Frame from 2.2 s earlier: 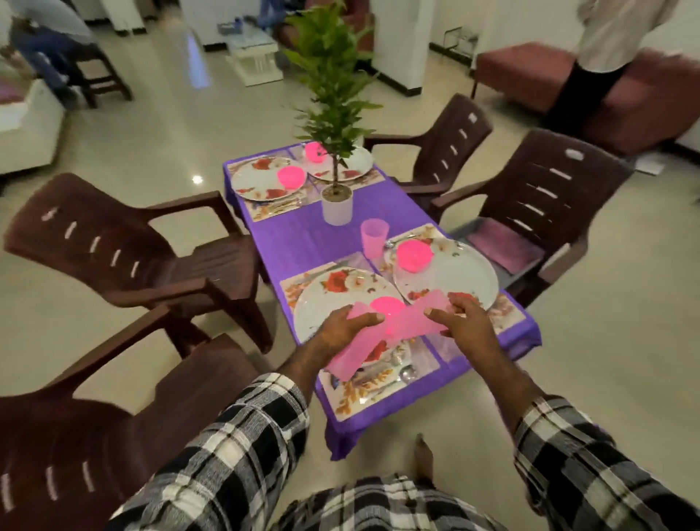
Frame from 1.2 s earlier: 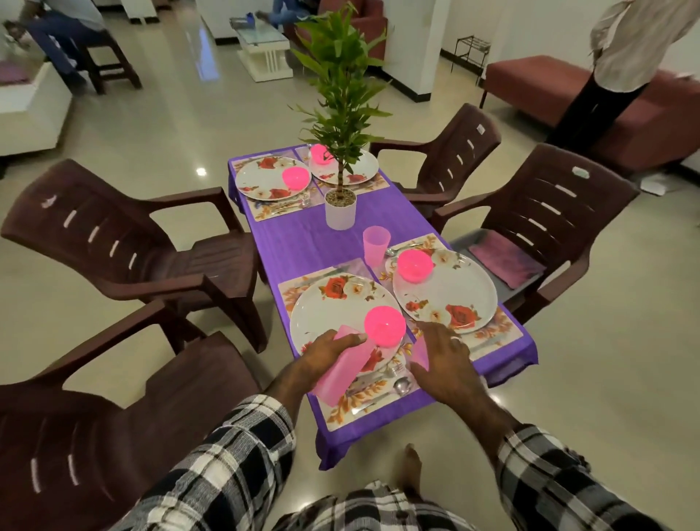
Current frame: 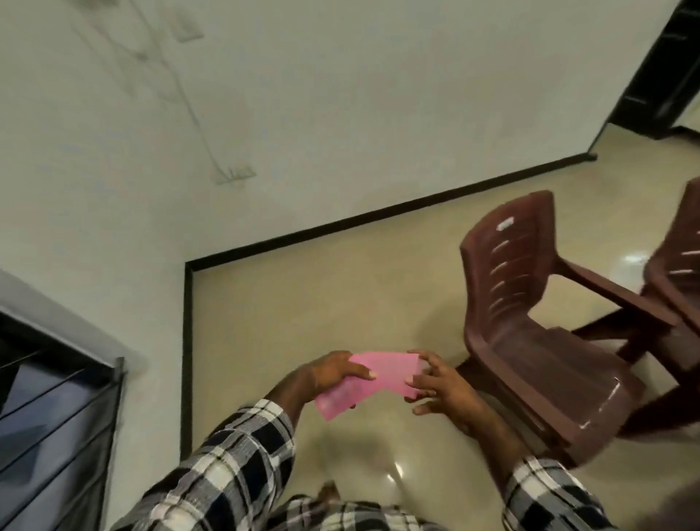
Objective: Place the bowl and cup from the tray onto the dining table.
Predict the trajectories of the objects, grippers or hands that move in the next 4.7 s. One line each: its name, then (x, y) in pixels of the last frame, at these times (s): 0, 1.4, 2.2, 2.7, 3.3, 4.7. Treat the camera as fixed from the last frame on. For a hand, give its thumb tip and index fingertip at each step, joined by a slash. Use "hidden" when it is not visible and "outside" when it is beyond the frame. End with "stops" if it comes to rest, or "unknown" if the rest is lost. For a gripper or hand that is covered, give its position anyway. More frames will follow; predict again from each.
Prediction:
translucent pink cup: (394, 371) (417, 180) (511, 160) (576, 148) (675, 160) outside
translucent pink cup: (343, 395) (374, 170) (484, 141) (553, 123) (663, 128) outside
left hand: (375, 377)/(369, 375) (386, 159)/(380, 163) (497, 135)/(492, 139) (569, 115)/(561, 125) (680, 124)/(671, 132) outside
right hand: (408, 386)/(408, 357) (412, 171)/(425, 170) (511, 144)/(523, 152) (574, 133)/(590, 139) (680, 143)/(696, 151) outside

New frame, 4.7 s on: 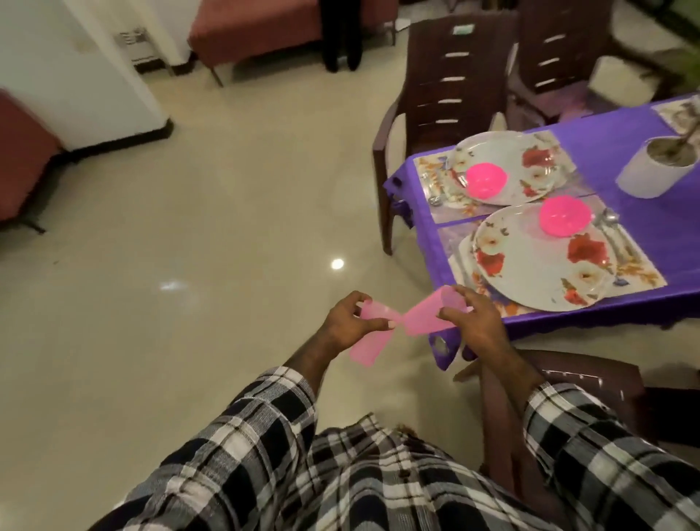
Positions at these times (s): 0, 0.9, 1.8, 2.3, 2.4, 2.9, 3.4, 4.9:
translucent pink cup: (433, 312) (655, 225) (608, 181) stops
translucent pink cup: (373, 335) (555, 178) (534, 163) (476, 147) (454, 137) (399, 99) (425, 59) (430, 112)
left hand: (393, 329)/(373, 307) (576, 191)/(562, 193) (550, 161)/(526, 164) (488, 131)/(483, 151) (466, 129)/(472, 142) (423, 99)/(411, 138) (446, 95)/(426, 111) (451, 126)/(447, 128)
right hand: (437, 314)/(447, 292) (650, 204)/(698, 207) (610, 183)/(630, 157) (506, 148)/(511, 147) (476, 155)/(487, 152) (420, 129)/(432, 123) (440, 100)/(454, 94) (426, 159)/(453, 159)

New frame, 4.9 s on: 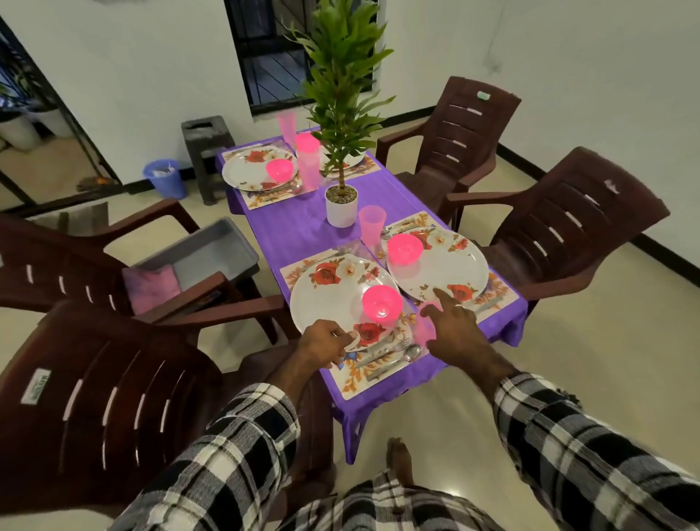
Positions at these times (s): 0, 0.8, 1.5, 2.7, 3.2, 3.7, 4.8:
left hand: (355, 334)/(344, 345) outside outside outside outside outside (127, 121)/(146, 109)
right hand: (429, 346)/(425, 315) outside outside outside outside (1, 200)/(26, 185) (131, 141)/(151, 138)

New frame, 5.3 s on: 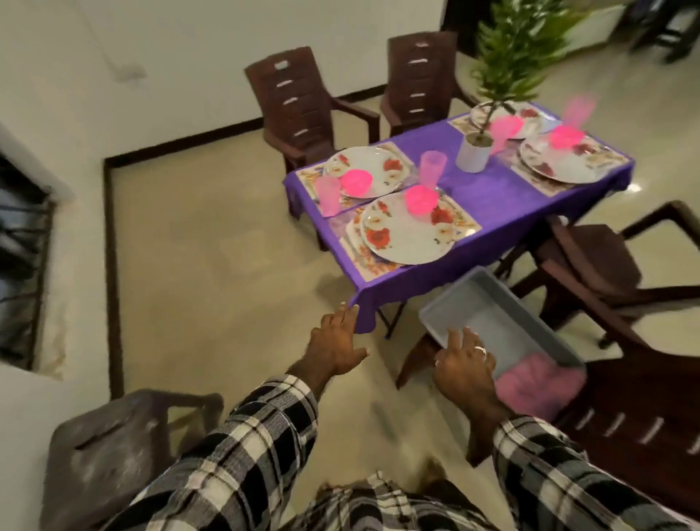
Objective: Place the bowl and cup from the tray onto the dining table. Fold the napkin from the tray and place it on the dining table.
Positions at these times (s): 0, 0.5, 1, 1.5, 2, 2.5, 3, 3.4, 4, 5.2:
pink cloth napkin: (538, 386) (538, 386) (538, 386) (543, 388) (554, 392) (554, 389) (554, 385) (552, 378) (557, 356) (146, 55)
green cloth napkin: hidden hidden hidden (563, 362) (525, 394) (542, 374) (538, 365) (527, 374) (527, 374) hidden
light blue cloth napkin: hidden hidden hidden hidden (527, 381) (525, 379) (512, 374) (504, 370) (523, 368) hidden
left hand: (370, 350)/(354, 305) (493, 342)/(488, 301) (513, 349)/(516, 326) (490, 359)/(484, 361) (529, 363)/(525, 368) (527, 366)/(520, 372) (520, 369)/(523, 371) (499, 358)/(509, 357) (555, 359)/(544, 349) outside
right hand: (434, 361)/(451, 332) (547, 390)/(566, 369) (538, 394)/(556, 388) (509, 384)/(521, 390) (532, 386)/(532, 380) (529, 380)/(533, 378) (530, 375)/(531, 373) (537, 371)/(539, 366) (570, 334)/(568, 327) outside

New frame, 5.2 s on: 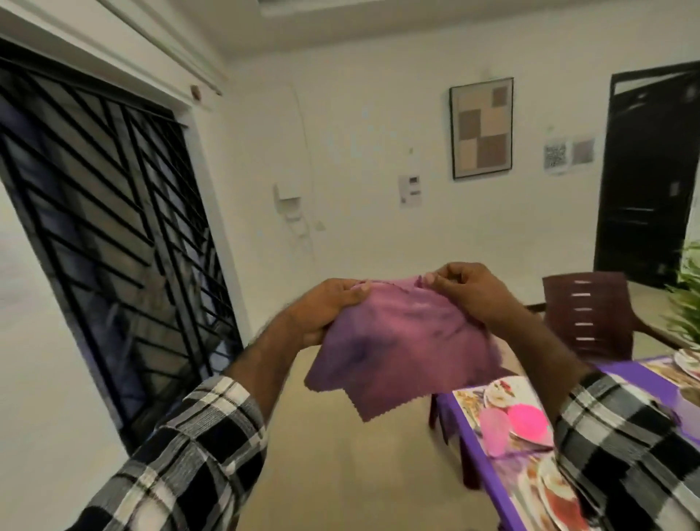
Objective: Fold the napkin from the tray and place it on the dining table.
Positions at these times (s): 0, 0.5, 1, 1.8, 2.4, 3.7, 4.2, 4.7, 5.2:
pink cloth napkin: (402, 345) (345, 310) (375, 267) (335, 243) (342, 237) (341, 198) (342, 198) (344, 207) (350, 243)
left hand: (369, 289)/(384, 301) (348, 219)/(360, 240) (337, 213)/(338, 226) (285, 212)/(277, 200) (283, 213)/(277, 209) (266, 159)/(273, 180) (274, 171)/(277, 173) (277, 184)/(279, 186) (327, 200)/(327, 202)
right hand: (428, 276)/(430, 292) (380, 323)/(348, 371) (399, 251)/(388, 256) (382, 208)/(379, 214) (390, 202)/(389, 199) (396, 152)/(396, 154) (395, 156)/(393, 156) (403, 171)/(404, 171) (377, 195)/(366, 192)

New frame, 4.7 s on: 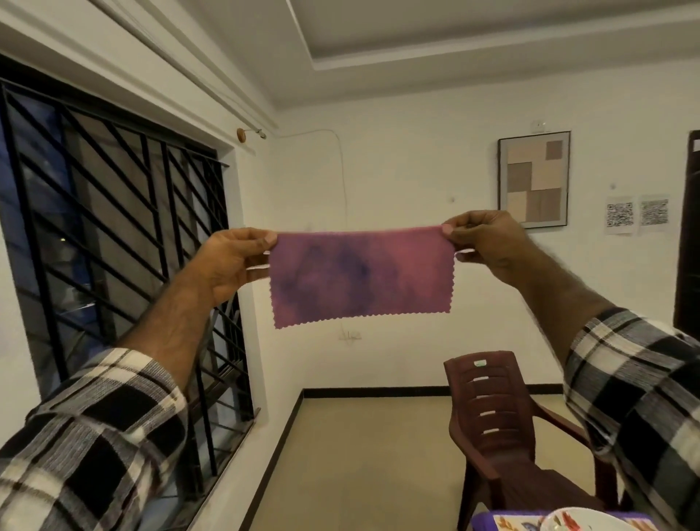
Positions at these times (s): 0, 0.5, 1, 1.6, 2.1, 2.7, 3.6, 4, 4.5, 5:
pink cloth napkin: (362, 275) (366, 325) (374, 308) (349, 299) (356, 300) (369, 313) (367, 331) (341, 324) (323, 317) (331, 322)
left hand: (278, 240)/(282, 242) (340, 266)/(340, 267) (344, 253)/(352, 252) (330, 239)/(337, 239) (333, 257)/(333, 262) (347, 268)/(344, 283) (356, 270)/(352, 253) (330, 268)/(344, 263) (312, 270)/(330, 258) (316, 283)/(330, 265)
right hand: (445, 234)/(447, 234) (408, 264)/(393, 259) (371, 248)/(371, 229) (370, 272)/(369, 274) (381, 243)/(381, 254) (378, 230)/(382, 253) (381, 275)/(373, 271) (392, 317)/(386, 314) (378, 315)/(370, 325) (358, 312)/(352, 320)

